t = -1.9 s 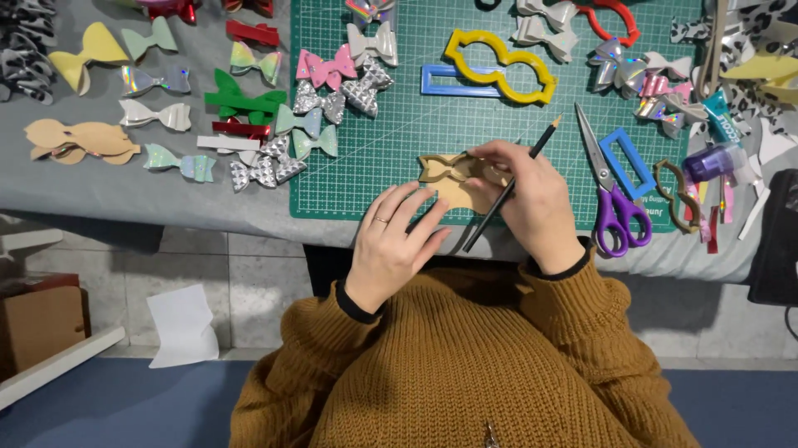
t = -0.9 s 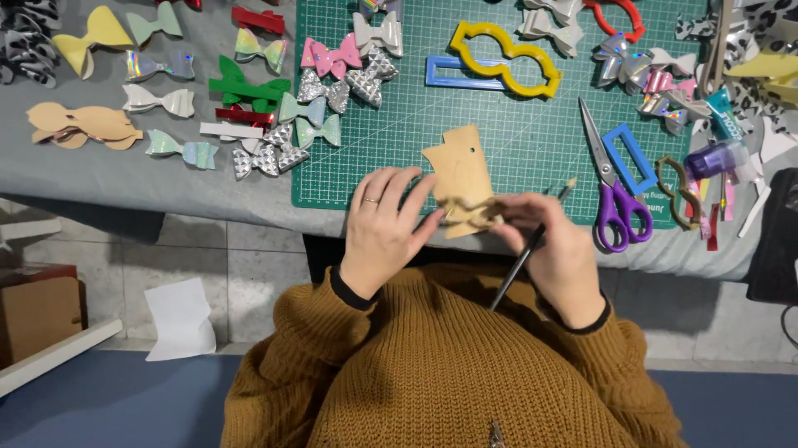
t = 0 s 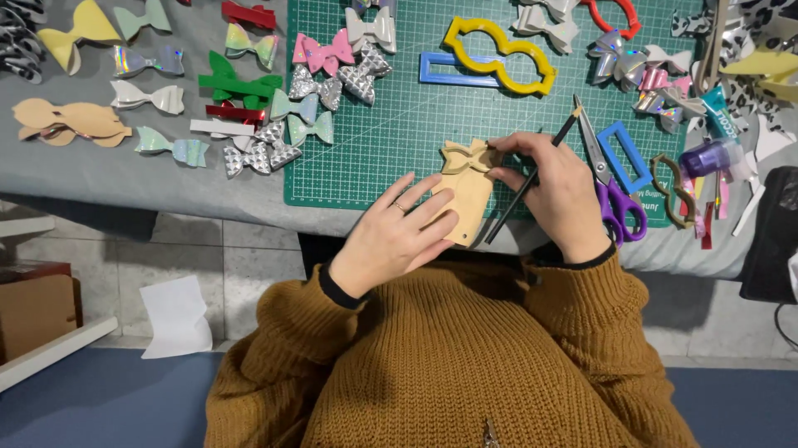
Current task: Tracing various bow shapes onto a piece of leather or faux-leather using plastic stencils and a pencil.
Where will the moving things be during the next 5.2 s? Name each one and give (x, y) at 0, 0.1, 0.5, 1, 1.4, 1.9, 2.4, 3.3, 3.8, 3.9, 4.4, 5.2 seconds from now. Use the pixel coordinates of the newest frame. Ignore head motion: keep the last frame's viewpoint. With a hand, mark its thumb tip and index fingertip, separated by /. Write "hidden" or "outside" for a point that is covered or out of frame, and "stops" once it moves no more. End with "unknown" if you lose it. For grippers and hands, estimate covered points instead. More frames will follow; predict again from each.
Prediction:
black pencil: (534, 175) (533, 182) (535, 189) (538, 189) (538, 188) (537, 187) (538, 184) (537, 184) (539, 183) (540, 184) (539, 185) (551, 152)
left hand: (446, 244)/(452, 216) (441, 245)/(449, 217) (451, 259)/(452, 212) (457, 235)/(452, 206) (461, 180)/(446, 143) (465, 181)/(447, 133) (464, 180)/(451, 137) (466, 182)/(450, 136) (466, 180)/(450, 137) (466, 180)/(450, 137) (465, 171)/(457, 141) (458, 169)/(459, 152)
right hand: (492, 173)/(505, 143) (493, 178)/(507, 149) (493, 182)/(517, 153) (495, 181)/(519, 152) (495, 180)/(518, 151) (494, 178)/(520, 148) (496, 178)/(520, 147) (494, 179)/(519, 145) (496, 178)/(521, 145) (496, 177)/(521, 145) (495, 178)/(522, 146) (553, 149)/(536, 147)

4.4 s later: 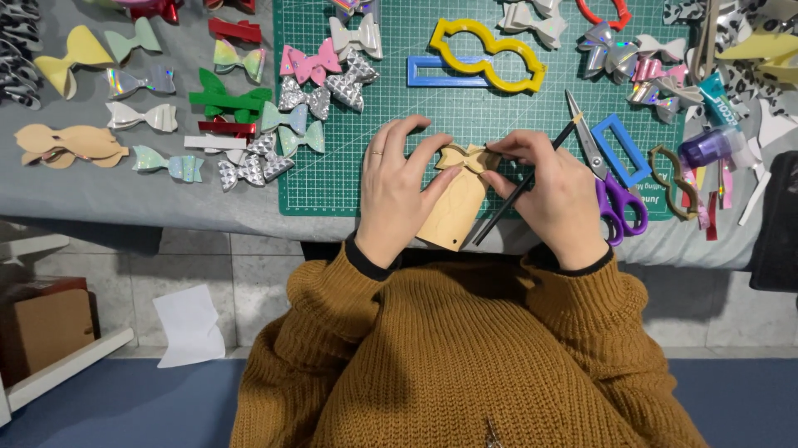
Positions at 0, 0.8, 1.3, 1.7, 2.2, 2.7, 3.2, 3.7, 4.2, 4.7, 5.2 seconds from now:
black pencil: (529, 180) (539, 147) (552, 143) (550, 145) (537, 175) (553, 173) (571, 166) (552, 155) (541, 154) (553, 112) (570, 119)
left hand: (454, 169)/(444, 139) (448, 167)/(447, 151) stops
right hand: (485, 175)/(509, 142) (541, 144)/(525, 143) (491, 142)/(513, 138) (487, 143)/(508, 141) (474, 155)/(499, 153) (489, 156)/(514, 156) (513, 145)/(541, 148) (485, 146)/(508, 144) (478, 148)/(501, 147) (488, 138)/(510, 132) (504, 143)/(530, 133)

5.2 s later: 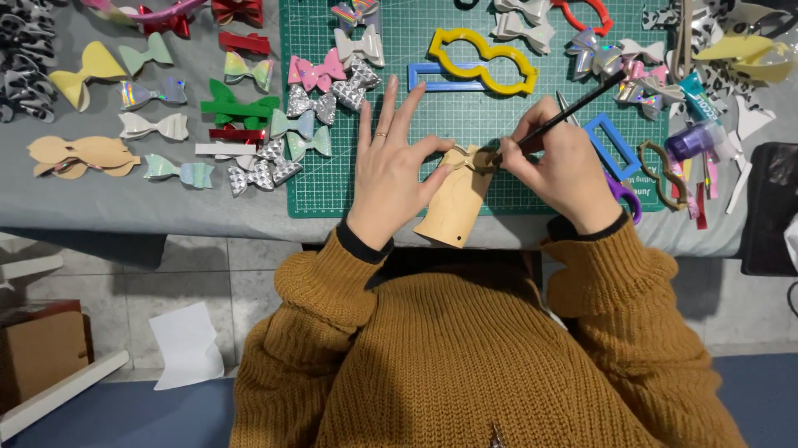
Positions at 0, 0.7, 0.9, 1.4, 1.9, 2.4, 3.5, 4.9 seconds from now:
small olive bow stencil with notched ends: (469, 161) (469, 161) (470, 161) (468, 161) (466, 159) (485, 255) (534, 246) (455, 173)
black pencil: (560, 117) (537, 131) (541, 123) (545, 105) (617, 145) (562, 296) (600, 268) (516, 180)
left hand: (447, 166)/(444, 154) (447, 168)/(445, 155) (447, 168)/(444, 156) (447, 168)/(445, 156) (447, 169)/(442, 152) (448, 260)/(442, 233) (415, 221)/(435, 197) (437, 200)/(426, 166)
right hand: (501, 143)/(524, 132) (492, 149)/(512, 137) (490, 144)/(514, 134) (493, 133)/(518, 124) (530, 137)/(554, 132) (545, 238)/(548, 213) (543, 258)/(558, 234) (473, 190)/(470, 160)

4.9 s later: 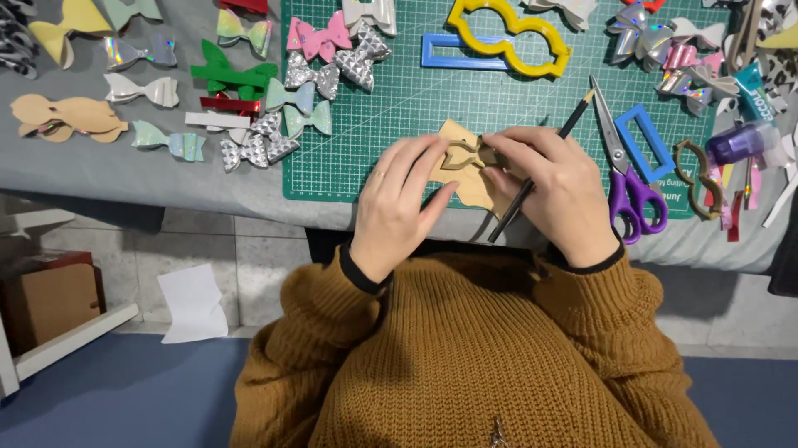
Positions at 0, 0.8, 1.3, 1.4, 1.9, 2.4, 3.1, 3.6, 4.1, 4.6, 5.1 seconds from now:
tan leather piece: (471, 178) (479, 173) (487, 178) (491, 173) (485, 171) (491, 177) stops
small olive bow stencil with notched ends: (473, 154) (495, 158) (491, 161) (493, 159) (525, 140) (490, 158) stops
black pencil: (541, 167) (570, 188) (562, 191) (563, 189) (598, 182) (560, 191) (557, 187) (553, 188) (556, 187) stops
left hand: (449, 183)/(440, 145) (461, 177)/(451, 124) (472, 190)/(463, 133) (474, 197)/(465, 151) (471, 209)/(477, 191) (472, 169)/(463, 127) (464, 165)/(460, 131) (456, 165)/(457, 135) (455, 165)/(459, 132) (459, 163)/(460, 133) (463, 165)/(468, 138)
right hand: (491, 174)/(490, 140) (512, 179)/(534, 146) (508, 184)/(528, 153) (510, 183)/(530, 152) (544, 164)/(571, 133) (509, 183)/(529, 150) (507, 175)/(529, 145) (507, 175)/(525, 146) stops

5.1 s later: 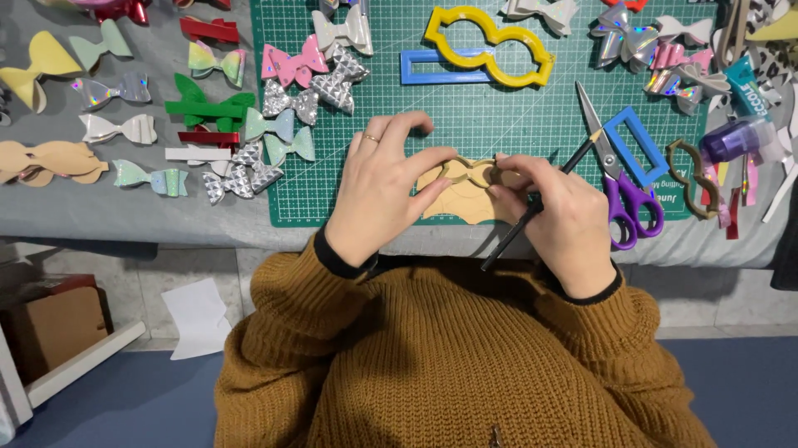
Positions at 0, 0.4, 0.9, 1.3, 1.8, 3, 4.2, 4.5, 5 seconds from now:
black pencil: (542, 198) (643, 219) (574, 169) (562, 178) (541, 196) (562, 182) (572, 133) (584, 132) (555, 156)
right hand: (493, 193)/(505, 164) (650, 216)/(606, 149) (487, 163)/(518, 157) (479, 164)/(506, 162) (467, 167)/(494, 169) (479, 169)/(504, 168) (489, 156)/(514, 151) (501, 160)/(529, 154) (492, 173)/(517, 165)

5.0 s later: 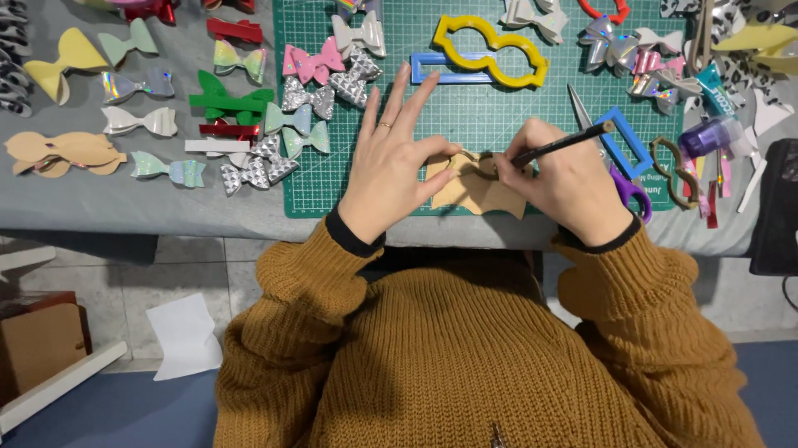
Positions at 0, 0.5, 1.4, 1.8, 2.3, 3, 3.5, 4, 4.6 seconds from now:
small olive bow stencil with notched ends: (474, 164) (475, 165) (478, 144) (463, 275) (493, 240) (636, 122) (643, 130) stops
black pencil: (555, 146) (562, 125) (670, 198) (558, 307) (579, 274) (618, 220) (559, 131) (561, 116) (602, 176)
yellow bow stencil: (491, 51) (491, 51) (491, 51) (491, 51) (491, 51) (491, 51) (492, 47) (500, 22) (499, 29)
long blue rectangular stencil: (453, 68) (453, 68) (453, 68) (453, 68) (453, 68) (453, 68) (453, 68) (454, 70) (446, 101)
left hand: (451, 171)/(447, 160) (451, 171)/(447, 159) (452, 171)/(448, 145) (439, 288)/(440, 260) (454, 276)/(451, 240) (426, 256)/(428, 241) (420, 165)/(418, 140) (437, 95)/(432, 72) (418, 107)/(432, 78)
right hand: (497, 163)/(521, 155) (497, 153)/(522, 143) (582, 156)/(612, 160) (530, 274)/(520, 246) (533, 251)/(543, 227) (625, 172)/(616, 135) (534, 118)/(526, 98) (559, 108)/(535, 67) (589, 130)/(577, 120)

